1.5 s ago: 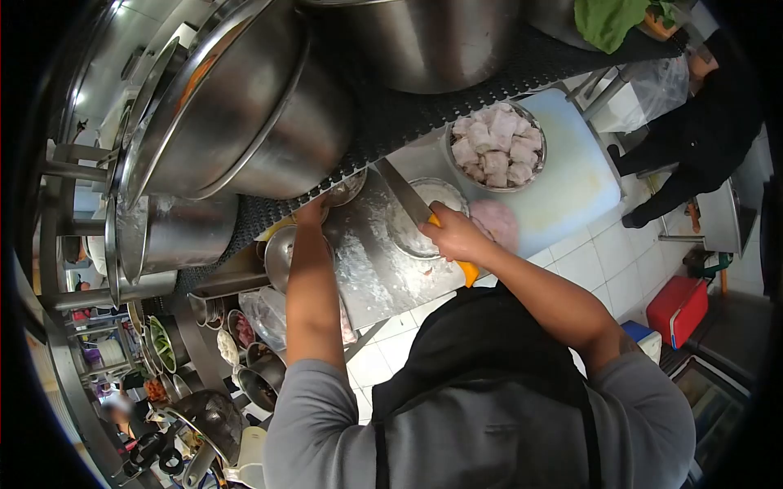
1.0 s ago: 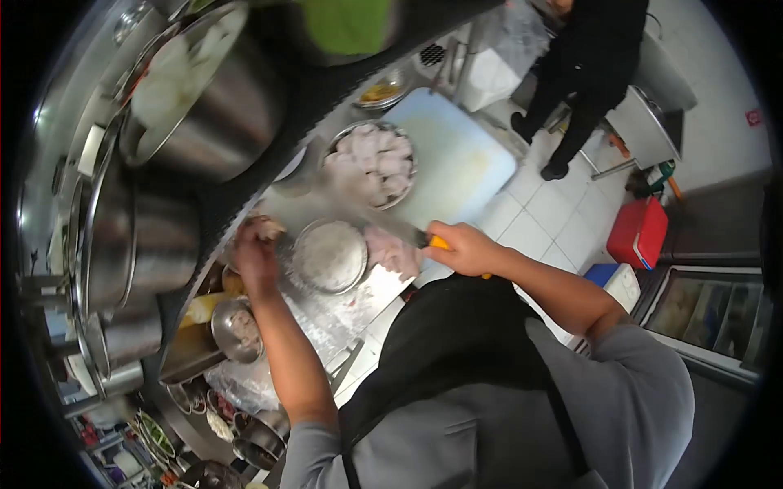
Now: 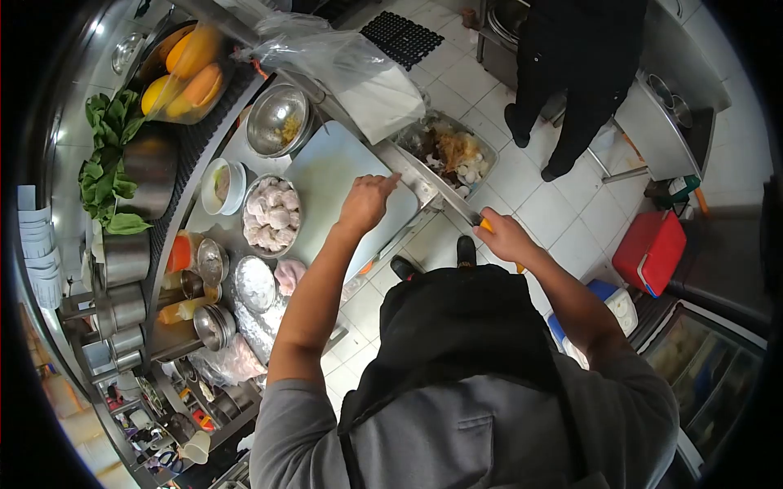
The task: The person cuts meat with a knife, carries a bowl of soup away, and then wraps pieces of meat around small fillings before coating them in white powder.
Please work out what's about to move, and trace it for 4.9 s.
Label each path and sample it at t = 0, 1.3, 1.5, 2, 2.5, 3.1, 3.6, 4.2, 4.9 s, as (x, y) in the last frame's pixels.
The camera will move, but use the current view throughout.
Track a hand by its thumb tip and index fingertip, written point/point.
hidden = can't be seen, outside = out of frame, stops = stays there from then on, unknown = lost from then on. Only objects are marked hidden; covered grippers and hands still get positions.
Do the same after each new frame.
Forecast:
knife with yellow handle: (465, 209) (435, 203) (431, 203) (482, 174) (484, 185) (447, 182) (396, 191) (389, 203) (393, 202)
small piece of raw meat: (394, 180) (399, 203) (392, 204) (372, 196) (355, 163) (334, 159) (311, 171) (302, 183) (320, 186)
left hand: (389, 189)/(394, 177) (388, 194)/(393, 192) (379, 196)/(384, 192) (376, 201)/(379, 194) (361, 173)/(358, 159) (335, 166)/(317, 146) (306, 175)/(299, 152) (296, 189)/(283, 159) (315, 188)/(297, 146)
right hand: (476, 231)/(487, 224) (464, 221)/(464, 216) (458, 215)/(457, 209) (507, 200)/(516, 196) (508, 219)/(516, 213) (475, 223)/(486, 214) (447, 238)/(461, 224) (448, 253)/(458, 234) (449, 244)/(464, 230)

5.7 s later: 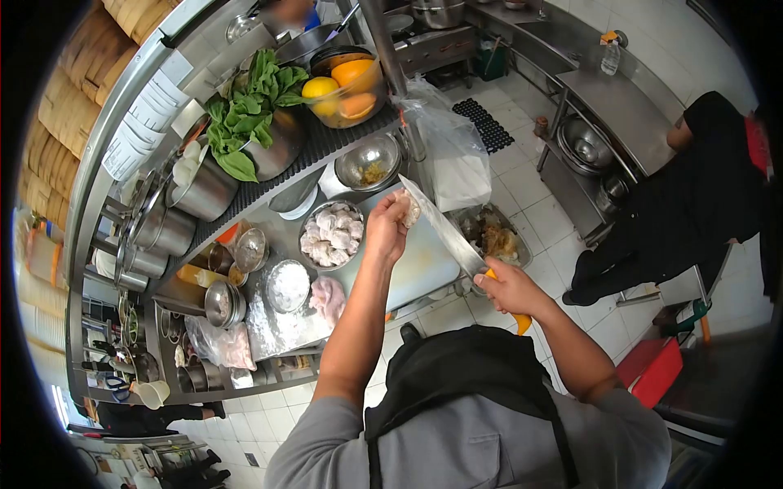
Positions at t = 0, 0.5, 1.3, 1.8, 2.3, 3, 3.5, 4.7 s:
knife with yellow handle: (460, 247) (464, 255) (468, 256) (468, 256) (468, 263) (462, 263) (419, 236) (431, 254)
small piece of raw meat: (407, 208) (410, 224) (410, 221) (415, 216) (408, 207) (390, 221) (401, 243) (434, 237)
left hand: (404, 200)/(406, 190) (413, 223)/(408, 211) (416, 219)/(409, 208) (420, 215)/(408, 205) (413, 204)/(398, 202) (384, 222)/(384, 209) (398, 240)/(401, 231) (438, 246)/(438, 231)
right hand: (478, 278)/(486, 279) (477, 280)/(480, 285) (481, 280)/(482, 282) (481, 279)/(480, 282) (481, 289)/(481, 292) (491, 295)/(492, 280) (431, 251)/(433, 239) (451, 243)/(452, 238)

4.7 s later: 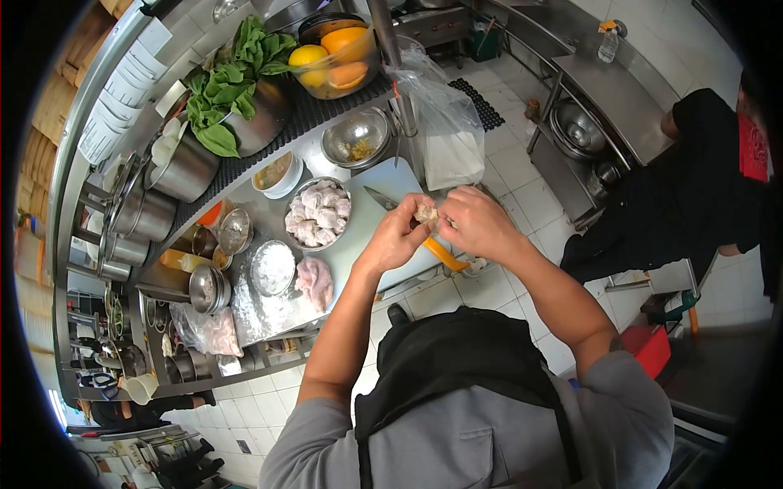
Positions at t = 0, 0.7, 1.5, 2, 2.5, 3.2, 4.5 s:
knife with yellow handle: (425, 240) (425, 240) (425, 240) (425, 240) (425, 240) (425, 240) (328, 263)
small piece of raw meat: (427, 215) (420, 205) (433, 189) (426, 195) (453, 206) (337, 278) (222, 226)
left hand: (431, 224)/(431, 209) (423, 212)/(422, 195) (430, 191)/(431, 174) (413, 194)/(418, 174) (445, 201)/(450, 183) (334, 277)/(331, 269) (217, 223)/(218, 222)
right hand: (446, 221)/(447, 216) (453, 237)/(457, 237) (458, 216)/(459, 217) (479, 207)/(479, 207) (503, 185)/(506, 184) (516, 238)/(518, 237) (317, 280)/(329, 272)

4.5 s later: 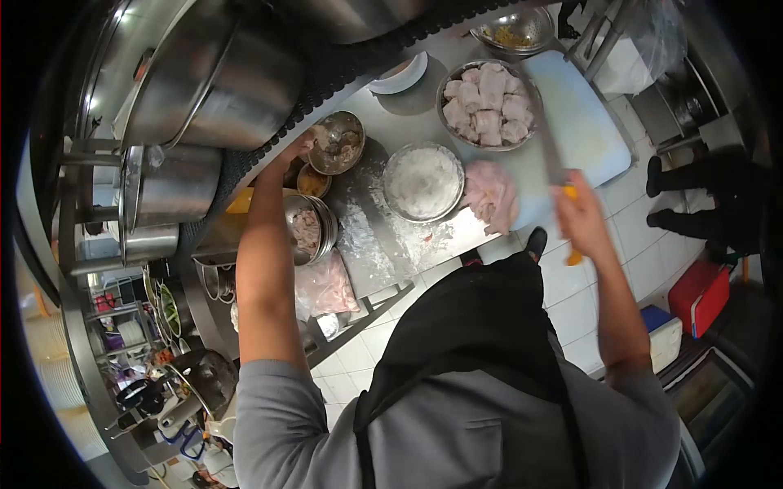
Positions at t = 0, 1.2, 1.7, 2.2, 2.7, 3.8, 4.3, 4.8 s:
knife with yellow handle: (554, 165) (351, 197) (349, 193) (346, 183) (358, 181) (536, 188) (593, 212) (532, 187)
small piece of raw meat: (318, 136) (317, 131) (312, 139) (317, 149) (324, 158) hidden hidden hidden
left hand: (311, 133)/(310, 132) (312, 134)/(311, 126) (310, 139)/(309, 133) (316, 147)/(316, 144) (317, 156)/(311, 151) (336, 150)/(339, 145) (433, 193)/(432, 186) (403, 400)/(397, 388)
right hand: (554, 189)/(555, 178) (334, 188)/(343, 188) (335, 193)/(347, 191) (338, 189)/(346, 189) (344, 179)/(356, 180) (558, 232)/(550, 198) (636, 241)/(622, 220) (585, 190)/(561, 193)

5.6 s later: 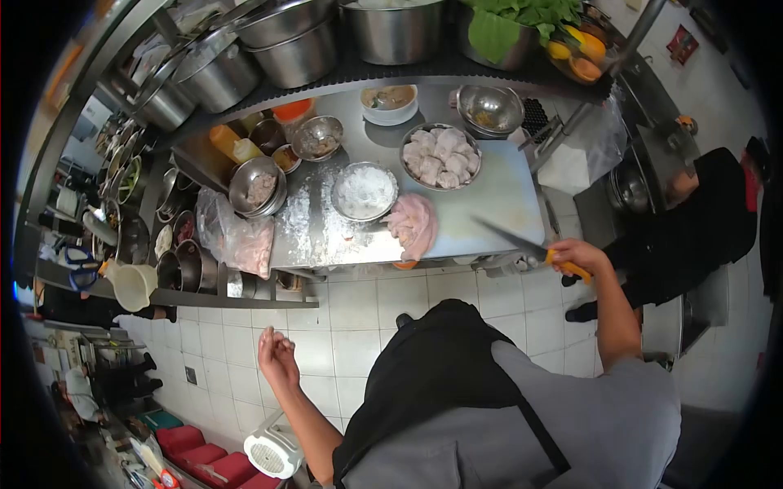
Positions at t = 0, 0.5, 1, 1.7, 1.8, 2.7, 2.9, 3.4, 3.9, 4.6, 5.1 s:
knife with yellow handle: (529, 247) (503, 181) (507, 188) stops
white bowl of soup on a saucer: (389, 103) (389, 103) (389, 103) (389, 103) (388, 103) (383, 106) (384, 103) (382, 103) (384, 104) (375, 101) (364, 103)
left hand: (266, 336)/(269, 328) (265, 332)/(268, 327) (283, 384)/(286, 381) (268, 352)/(272, 351) (294, 377)/(297, 377) (345, 425)/(348, 424) (340, 423)/(343, 422) (349, 426)/(352, 428) (349, 424)/(353, 425) (348, 421)/(352, 422) (342, 404)/(346, 405)
right hand: (552, 255)/(547, 257) (508, 210)/(513, 193) (428, 221)/(429, 219) (369, 121)/(370, 124) (380, 116)/(380, 122) (386, 121)/(391, 122) (384, 119)/(393, 121) (381, 122)/(394, 119) (385, 121)/(390, 114) (380, 118)/(383, 109) (377, 117)/(377, 108)

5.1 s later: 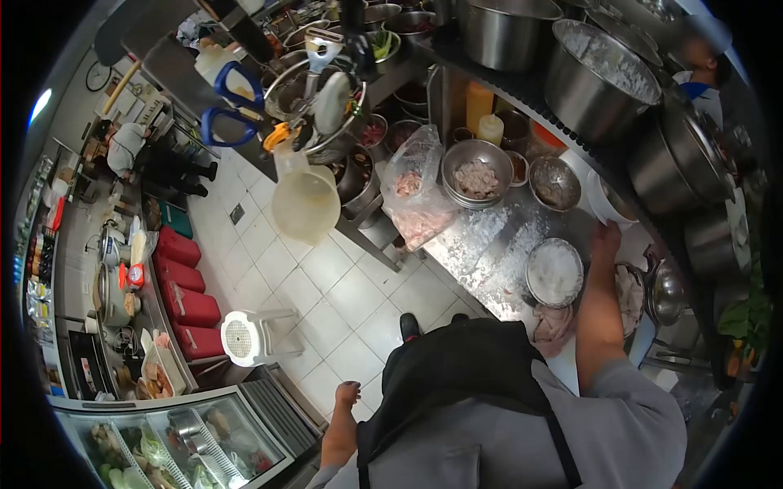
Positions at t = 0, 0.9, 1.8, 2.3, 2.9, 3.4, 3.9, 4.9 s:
white bowl of soup on a saucer: (612, 200) (574, 204) (389, 294) (272, 284) (191, 219) (157, 191) (143, 183) (138, 198)
left hand: (359, 384)/(360, 385) (364, 386)/(365, 385) (326, 415)/(329, 415) (255, 379)/(254, 377) (269, 398)/(272, 397) (211, 329)/(216, 329) (202, 290)/(204, 292) (186, 214)/(191, 218)
right hand: (608, 219)/(612, 210) (580, 247)/(582, 235) (414, 328)/(410, 310) (295, 302)/(290, 289) (201, 219)/(202, 215) (166, 191)/(166, 188) (151, 180)/(151, 180) (144, 192)/(143, 193)

